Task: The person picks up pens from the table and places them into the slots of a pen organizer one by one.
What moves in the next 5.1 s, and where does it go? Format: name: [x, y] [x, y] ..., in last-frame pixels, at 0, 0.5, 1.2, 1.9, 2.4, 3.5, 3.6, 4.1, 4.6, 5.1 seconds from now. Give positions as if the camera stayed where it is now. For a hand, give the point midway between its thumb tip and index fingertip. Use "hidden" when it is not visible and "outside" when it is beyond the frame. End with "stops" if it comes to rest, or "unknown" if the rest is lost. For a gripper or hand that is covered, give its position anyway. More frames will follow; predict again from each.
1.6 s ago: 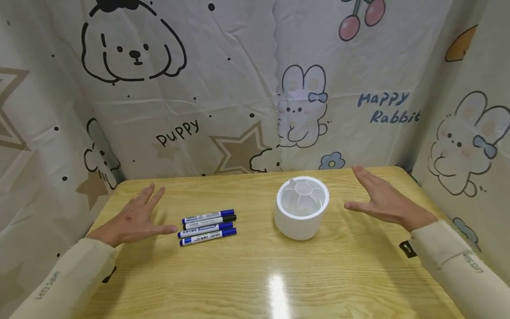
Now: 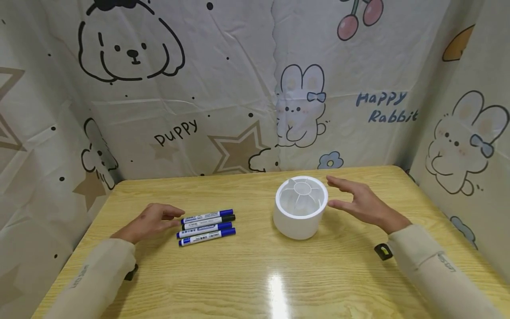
blue-capped white marker: [206, 216] [206, 216] [208, 217] [206, 207] [209, 199] [235, 175] [237, 174] [251, 172] [266, 174] [273, 178]
left hand: [185, 217] [187, 219] [189, 219] [187, 201] [192, 186] [216, 163] [218, 161] [232, 158] [249, 159] [260, 164]

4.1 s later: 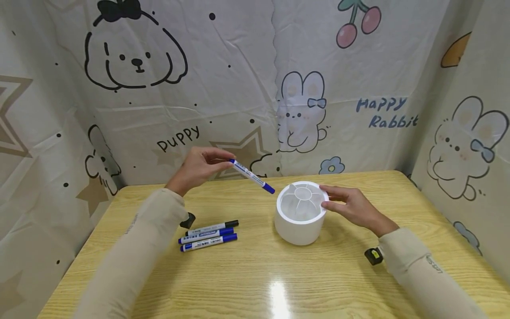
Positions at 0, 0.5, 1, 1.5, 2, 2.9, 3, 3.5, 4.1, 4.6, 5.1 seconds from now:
blue-capped white marker: [253, 176] [268, 179] [274, 183] [276, 187] [283, 185] stops
left hand: [234, 163] [251, 164] [261, 169] [266, 171] [261, 176] [224, 195] [219, 198] [200, 213] [193, 222] stops

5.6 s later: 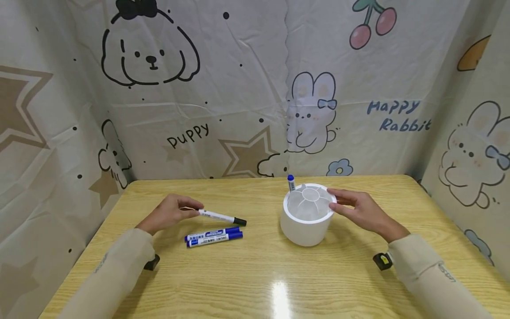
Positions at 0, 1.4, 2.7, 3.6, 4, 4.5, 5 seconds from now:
black-capped white marker: [222, 217] [242, 196] [272, 195] [281, 194] [287, 196] stops
left hand: [203, 209] [222, 184] [253, 179] [269, 178] [268, 180] [242, 193] [216, 214]

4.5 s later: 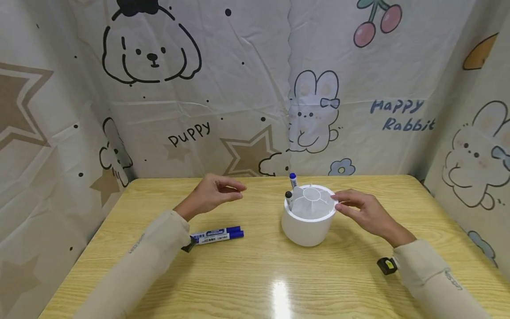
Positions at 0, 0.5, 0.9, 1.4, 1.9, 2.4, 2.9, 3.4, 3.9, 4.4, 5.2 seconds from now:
blue-capped white marker: [214, 233] [214, 233] [214, 233] [214, 233] [213, 234] [213, 232] [215, 227] [223, 216] [232, 213] [243, 209] [257, 200]
left hand: [243, 192] [217, 213] [206, 223] [198, 230] [195, 233] [195, 229] [195, 218] [201, 209] [208, 204] [218, 198] [232, 188]

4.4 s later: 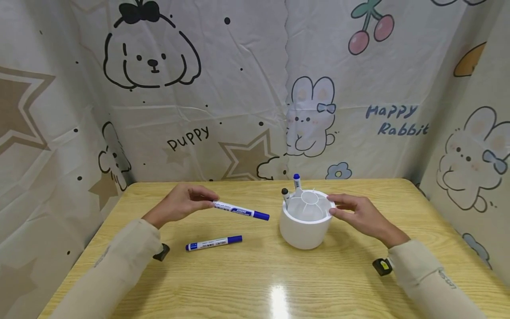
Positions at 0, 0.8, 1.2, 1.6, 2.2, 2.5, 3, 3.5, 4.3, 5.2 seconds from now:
blue-capped white marker: [241, 210] [256, 201] [264, 200] [270, 202] [277, 203] [281, 202] [286, 203] [292, 205] stops
left hand: [217, 201] [231, 191] [240, 189] [248, 188] [259, 186] [267, 185] [276, 186] [265, 189] [229, 208] [201, 238]

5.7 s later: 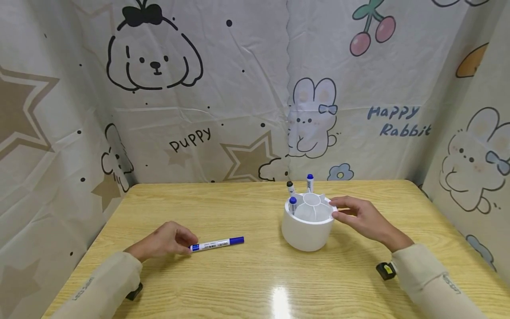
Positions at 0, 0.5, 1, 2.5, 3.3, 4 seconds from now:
blue-capped white marker: [216, 244] [216, 243] [218, 236] [236, 217] [251, 209] [271, 203]
left hand: [197, 246] [196, 245] [197, 230] [215, 201] [229, 194] [247, 187]

